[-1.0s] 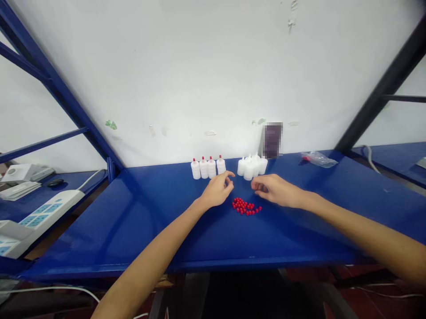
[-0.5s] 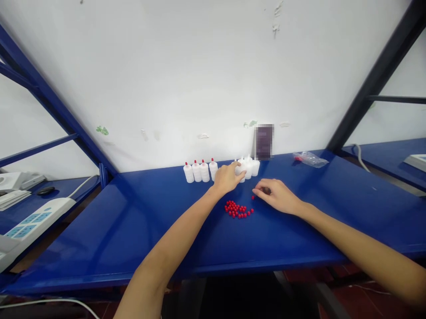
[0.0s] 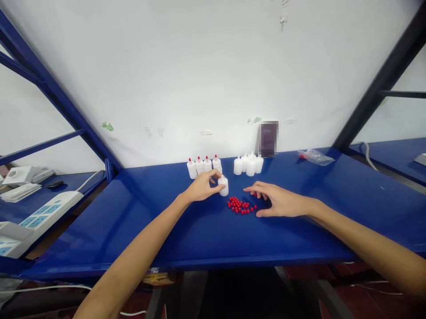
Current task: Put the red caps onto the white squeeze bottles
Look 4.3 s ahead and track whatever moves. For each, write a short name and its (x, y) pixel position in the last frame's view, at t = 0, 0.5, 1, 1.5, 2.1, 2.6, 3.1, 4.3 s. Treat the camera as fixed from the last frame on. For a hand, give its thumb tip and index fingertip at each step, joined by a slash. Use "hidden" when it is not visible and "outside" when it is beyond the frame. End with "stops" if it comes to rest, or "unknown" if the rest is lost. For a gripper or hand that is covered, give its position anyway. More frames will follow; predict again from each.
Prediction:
white squeeze bottle: (224, 186) (214, 189) (211, 184) (207, 189) (209, 185) (210, 181) (203, 184) (199, 180)
small red cap: hidden (247, 203) (245, 192) (211, 180) (209, 182) (213, 175) (202, 180) (198, 177)
left hand: (225, 186)/(224, 180) (217, 190)/(213, 184) (213, 184)/(216, 185) (210, 177)/(216, 192) (212, 185)/(210, 194) (210, 189)/(209, 181) (204, 187)/(201, 183) (198, 184)/(198, 186)
right hand: (258, 216)/(243, 192) (247, 210)/(240, 203) (244, 194)/(241, 196) (208, 183)/(209, 185) (211, 186)/(209, 188) (211, 180)/(213, 181) (216, 187)/(211, 182) (219, 189)/(222, 186)

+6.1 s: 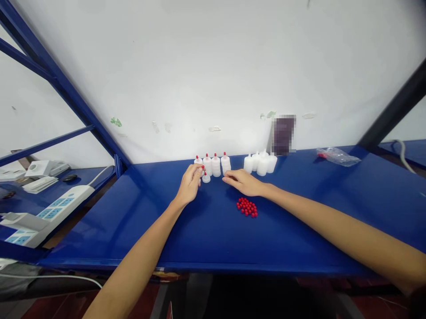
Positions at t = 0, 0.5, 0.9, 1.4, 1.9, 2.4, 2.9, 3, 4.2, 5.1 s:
white squeeze bottle: (206, 177) (206, 177) (206, 177) (206, 177) (206, 175) (206, 176) (205, 176) (204, 175) (206, 172) (204, 187)
small red cap: (205, 172) (205, 172) (205, 172) (205, 170) (205, 168) (204, 169) (204, 171) (204, 171) (208, 164) (215, 180)
left hand: (202, 169)/(205, 171) (204, 169)/(203, 170) (202, 166)/(199, 166) (202, 169)/(203, 168) (208, 176)/(205, 171) (206, 172)/(207, 178) (216, 181)/(217, 180) (217, 184)/(220, 182) (209, 176)/(208, 168) (206, 178)/(210, 177)
right hand: (223, 180)/(230, 186) (224, 181)/(229, 186) (223, 182)/(229, 187) (223, 183)/(228, 189) (223, 181)/(229, 187) (222, 182)/(226, 185) (215, 187)/(216, 190) (215, 187)/(216, 192) (219, 177)/(215, 173) (217, 185)/(212, 184)

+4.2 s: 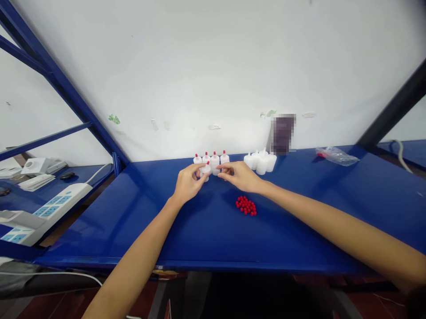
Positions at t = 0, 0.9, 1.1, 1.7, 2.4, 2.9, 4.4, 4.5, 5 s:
white squeeze bottle: (206, 170) (203, 185) (210, 190) (208, 187) (192, 182) (206, 185) (203, 173) stops
small red cap: (208, 162) (214, 179) (212, 185) (205, 173) (200, 164) hidden (201, 164) stops
left hand: (209, 174)/(207, 167) (206, 177)/(209, 175) (211, 177)/(216, 175) (213, 183)/(212, 171) (194, 174)/(197, 178) (201, 171)/(211, 171) (233, 193)/(234, 185) (233, 192)/(234, 185) (214, 179)/(217, 184)
right hand: (218, 175)/(215, 172) (216, 183)/(211, 183) (214, 191)/(209, 193) (210, 191)/(211, 194) (204, 167)/(203, 168) (213, 188)/(212, 187) (232, 187)/(230, 185) (232, 187)/(230, 185) (234, 185)/(227, 179)

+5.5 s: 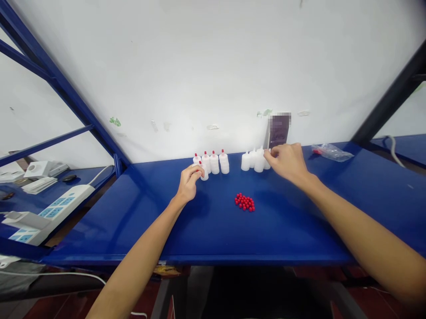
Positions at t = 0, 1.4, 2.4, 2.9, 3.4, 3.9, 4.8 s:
white squeeze bottle: hidden (246, 172) (225, 187) (222, 186) (221, 184) (217, 180) (218, 187)
left hand: (200, 172)/(203, 179) (201, 160)/(199, 160) (222, 180)/(222, 176) (227, 189)/(230, 179) (227, 183)/(229, 174) (219, 180)/(222, 185) (220, 178)/(222, 192)
right hand: (265, 152)/(267, 159) (246, 167)/(246, 167) (245, 206)/(235, 193) (243, 195)/(234, 193) (239, 194)/(234, 194) stops

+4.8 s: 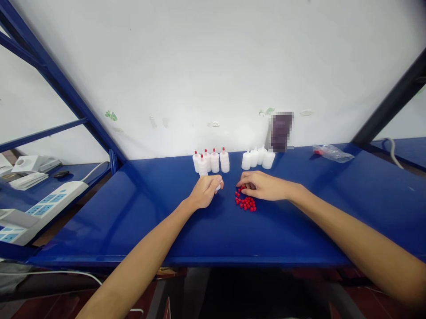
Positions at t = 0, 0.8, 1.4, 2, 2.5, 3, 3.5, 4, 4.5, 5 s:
small red cap: hidden (237, 179) (228, 178) (217, 170) stops
small red cap: hidden (216, 200) (216, 200) (216, 200) (216, 200) (216, 200) (216, 200) (216, 200) (215, 200) (224, 183)
left hand: (220, 176)/(222, 191) (225, 171)/(225, 188) (227, 177)/(226, 190) (213, 169)/(215, 181) (208, 170)/(210, 186) (213, 177)/(215, 184) (204, 170)/(207, 181) (210, 181)/(209, 191) (208, 178)/(205, 189) (208, 177)/(211, 188)
right hand: (241, 191)/(236, 191) (237, 180)/(235, 181) (225, 184)/(225, 184) (213, 176)/(211, 175) (219, 175)/(213, 170) (209, 185)/(204, 174) (216, 167)/(217, 166) (219, 174)/(215, 170) (217, 203)/(216, 204) (224, 186)/(222, 188)

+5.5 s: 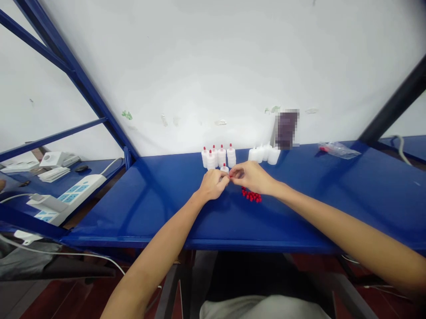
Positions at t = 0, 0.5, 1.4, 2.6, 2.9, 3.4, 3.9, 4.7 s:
small red cap: (224, 164) (224, 164) (224, 164) (223, 160) (225, 165) (224, 164) (224, 166) (219, 155)
left hand: (227, 178)/(225, 188) (230, 178)/(230, 185) (231, 182)/(233, 186) (215, 165)/(215, 180) (222, 167)/(225, 174) (227, 174)/(231, 173) (219, 167)/(222, 161) (223, 175)/(224, 172)
right hand: (234, 180)/(229, 181) (232, 181)/(229, 182) (234, 187)/(231, 187) (225, 164)/(222, 160) (225, 171)/(226, 171) (226, 178)/(221, 171) (224, 169)/(223, 170) (230, 159)/(225, 156)

